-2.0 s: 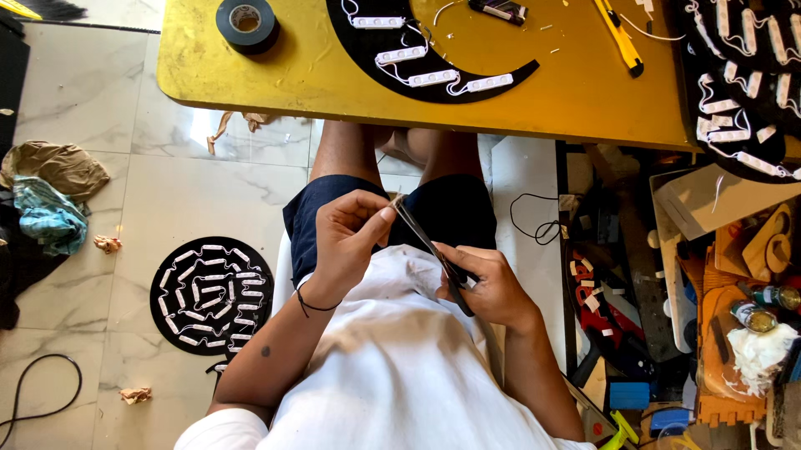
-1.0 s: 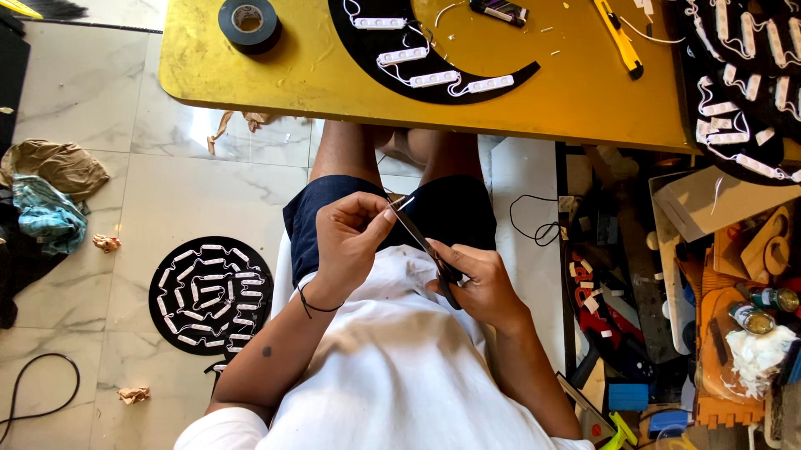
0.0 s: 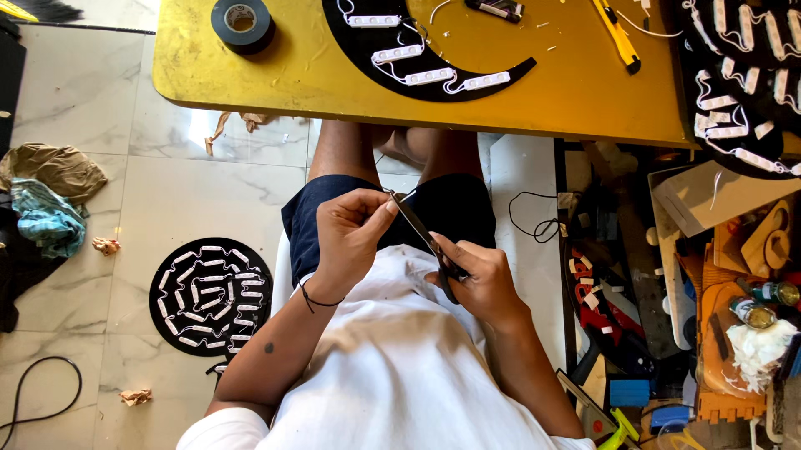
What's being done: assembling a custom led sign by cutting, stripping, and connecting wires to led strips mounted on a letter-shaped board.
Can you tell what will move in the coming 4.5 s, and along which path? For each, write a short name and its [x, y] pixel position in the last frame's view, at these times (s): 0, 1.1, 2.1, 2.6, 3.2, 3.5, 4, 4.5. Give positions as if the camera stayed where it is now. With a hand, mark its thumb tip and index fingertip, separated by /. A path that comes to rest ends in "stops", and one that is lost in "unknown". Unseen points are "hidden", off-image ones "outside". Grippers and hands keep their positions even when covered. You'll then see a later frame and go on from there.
black-handled scissors: [431, 244] [479, 229] [425, 251] [457, 229] [474, 210] [483, 206] [469, 216] [497, 254]
short thin white wire: [392, 198] [387, 200] [414, 224] [408, 225] [419, 240] [416, 235] [414, 245] [413, 244]
left hand: [399, 202]/[400, 200] [380, 207]/[388, 188] [414, 225]/[417, 233] [404, 223]/[411, 228] [417, 234]/[418, 235] [409, 226]/[411, 223] [411, 228]/[413, 232] [405, 219]/[406, 226]
right hand: [425, 269]/[429, 236] [463, 274]/[465, 224] [425, 298]/[410, 234] [441, 274]/[434, 225] [424, 235]/[444, 211] [432, 231]/[456, 204] [418, 244]/[437, 218] [445, 286]/[461, 256]

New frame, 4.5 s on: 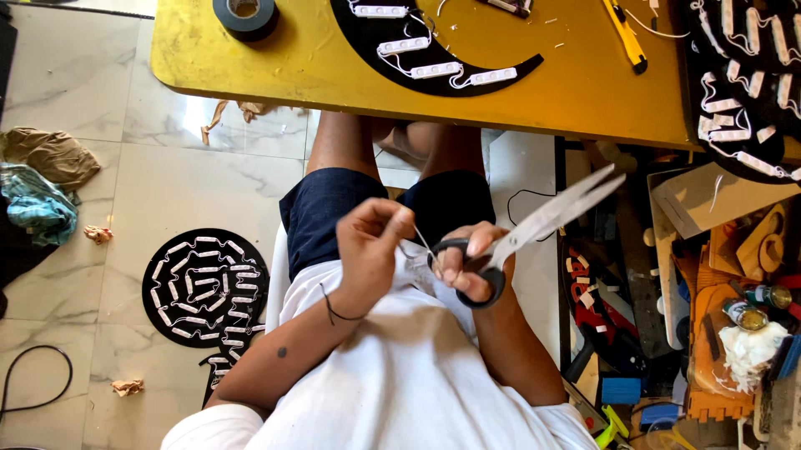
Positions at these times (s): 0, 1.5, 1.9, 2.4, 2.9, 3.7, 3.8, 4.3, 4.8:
black-handled scissors: [504, 249] [424, 240] [419, 237] [411, 232] [412, 226] [420, 236] [420, 237] [423, 234] [429, 231]
short thin white wire: [419, 236] [404, 205] [398, 202] [390, 198] [382, 189] [385, 187] [388, 189] [416, 212] [412, 219]
left hand: [412, 211]/[413, 219] [403, 207]/[400, 208] [396, 201]/[395, 202] [388, 195]/[390, 200] [392, 193]/[394, 198] [382, 194]/[395, 198] [382, 191]/[398, 197] [408, 214]/[416, 228] [406, 214]/[414, 229]
right hand: [451, 280]/[469, 250] [411, 278]/[411, 230] [405, 274]/[407, 222] [402, 274]/[406, 223] [402, 259]/[415, 219] [411, 279]/[412, 221] [412, 281]/[412, 219] [422, 282]/[407, 226] [422, 272]/[416, 228]

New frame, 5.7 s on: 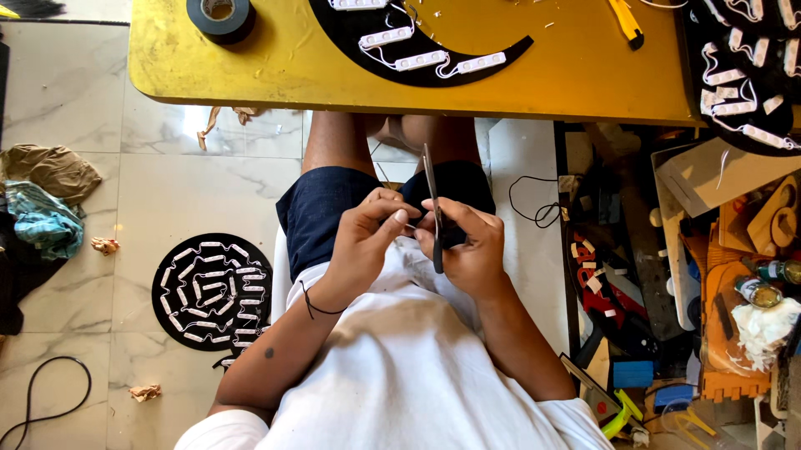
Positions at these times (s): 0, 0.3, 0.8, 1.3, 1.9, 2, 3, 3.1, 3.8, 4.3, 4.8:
black-handled scissors: [436, 206] [446, 201] [439, 206] [452, 205] [565, 48] [510, 104] [412, 218] [414, 217] [427, 189] [429, 194] [431, 199]
short thin white wire: [409, 226] [408, 227] [402, 234] [399, 225] [420, 100] [391, 159] [381, 176] [383, 175] [395, 149] [399, 156] [402, 157]
left hand: [406, 212]/[419, 212] [405, 212]/[414, 204] [393, 212]/[400, 206] [388, 202]/[397, 201] [412, 111]/[421, 107] [396, 130]/[406, 131] [375, 175]/[378, 180] [377, 176]/[378, 180] [393, 155]/[394, 152] [391, 158]/[395, 158] [394, 164]/[399, 162]
right hand: [415, 226]/[423, 201] [413, 228]/[423, 200] [410, 251]/[417, 222] [420, 242]/[429, 213] [491, 113]/[520, 48] [483, 181]/[477, 111] [406, 258]/[405, 208] [407, 256]/[407, 208] [421, 220]/[433, 179] [426, 225]/[430, 185] [427, 237]/[432, 192]

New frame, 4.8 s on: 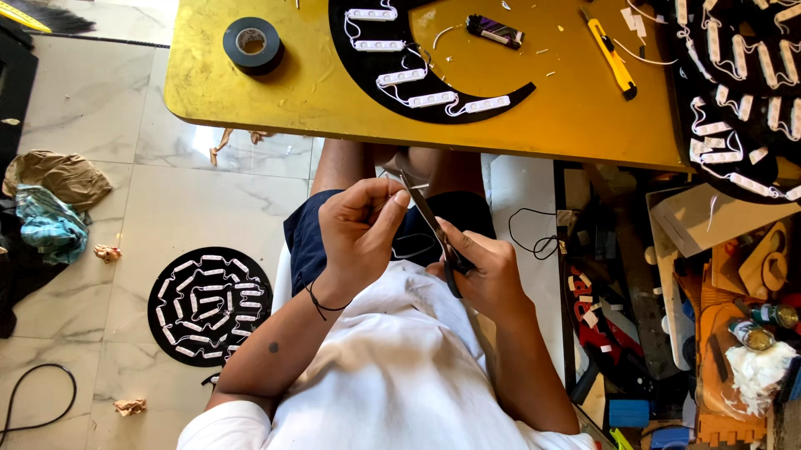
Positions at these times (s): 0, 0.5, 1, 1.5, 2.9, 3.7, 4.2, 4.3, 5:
black-handled scissors: [437, 229] [443, 239] [472, 228] [443, 246] [438, 243] [442, 240] [444, 244] [447, 245] [555, 185]
short thin white wire: [412, 189] [413, 194] [406, 196] [401, 196] [399, 200] [404, 200] [411, 203] [413, 204] [412, 216]
left hand: [404, 194]/[409, 193] [403, 196]/[415, 191] [402, 199]/[411, 165] [389, 190]/[403, 195] [399, 205]/[406, 206] [399, 203]/[411, 204] [402, 206]/[414, 207] [404, 208]/[417, 208] [398, 211]/[412, 173]
right hand: [430, 264]/[437, 222] [438, 282]/[434, 234] [461, 281]/[459, 228] [445, 299]/[442, 246] [439, 278]/[436, 238] [451, 263]/[440, 232] [444, 283]/[442, 240] [445, 285]/[444, 240] [514, 220]/[547, 172]

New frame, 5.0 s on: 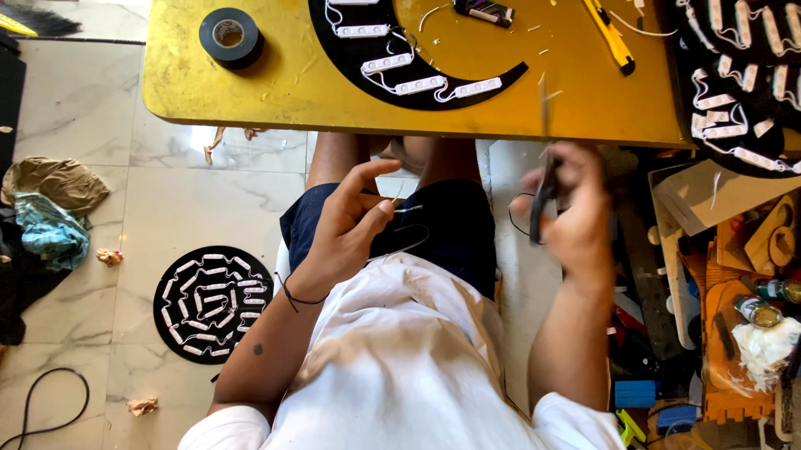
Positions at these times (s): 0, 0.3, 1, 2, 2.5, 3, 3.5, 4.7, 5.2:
black-handled scissors: [547, 169] [600, 60] [575, 30] stops
short thin white wire: [399, 207] [390, 198] [410, 164] [414, 191] [423, 198] [426, 201] [430, 205] [423, 228] [423, 229]
left hand: [385, 203]/[397, 163] [384, 195]/[389, 195] [399, 159]/[404, 162] [408, 189]/[410, 197] [417, 195]/[419, 203] [419, 198]/[420, 206] [423, 202]/[425, 208] [419, 232]/[429, 232] [420, 234]/[430, 233]
right hand: [507, 207]/[539, 155] [592, 113]/[627, 67] [499, 89]/[491, 80] [428, 187]/[429, 197] [437, 191]/[433, 199] [439, 197]/[435, 200] [443, 200]/[441, 206] [434, 224]/[438, 225] [428, 224]/[432, 225]

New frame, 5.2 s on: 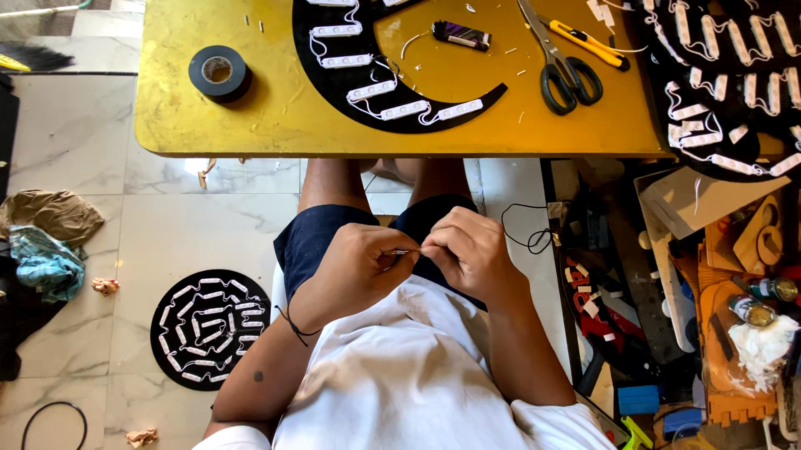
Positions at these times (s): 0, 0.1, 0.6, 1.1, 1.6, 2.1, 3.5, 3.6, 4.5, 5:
short thin white wire: [414, 251] [417, 253] [417, 254] [416, 253] [418, 249] [421, 256] [415, 245] [416, 244] [313, 144] hidden
left hand: [412, 256]/[422, 254] [412, 255]/[423, 255] [413, 257]/[422, 257] [410, 256]/[421, 258] [407, 255]/[419, 255] [409, 256]/[421, 256] [401, 247]/[410, 251] [403, 247]/[411, 251] [309, 139]/[317, 140] [344, 51]/[353, 47]
right hand: [419, 248]/[423, 247] [423, 245]/[431, 251] [427, 250]/[429, 249] [425, 250]/[426, 248] [443, 237]/[438, 240] [427, 249]/[430, 251] [439, 251]/[431, 240] [426, 256]/[427, 243] [469, 151]/[470, 153] [412, 59]/[411, 56]

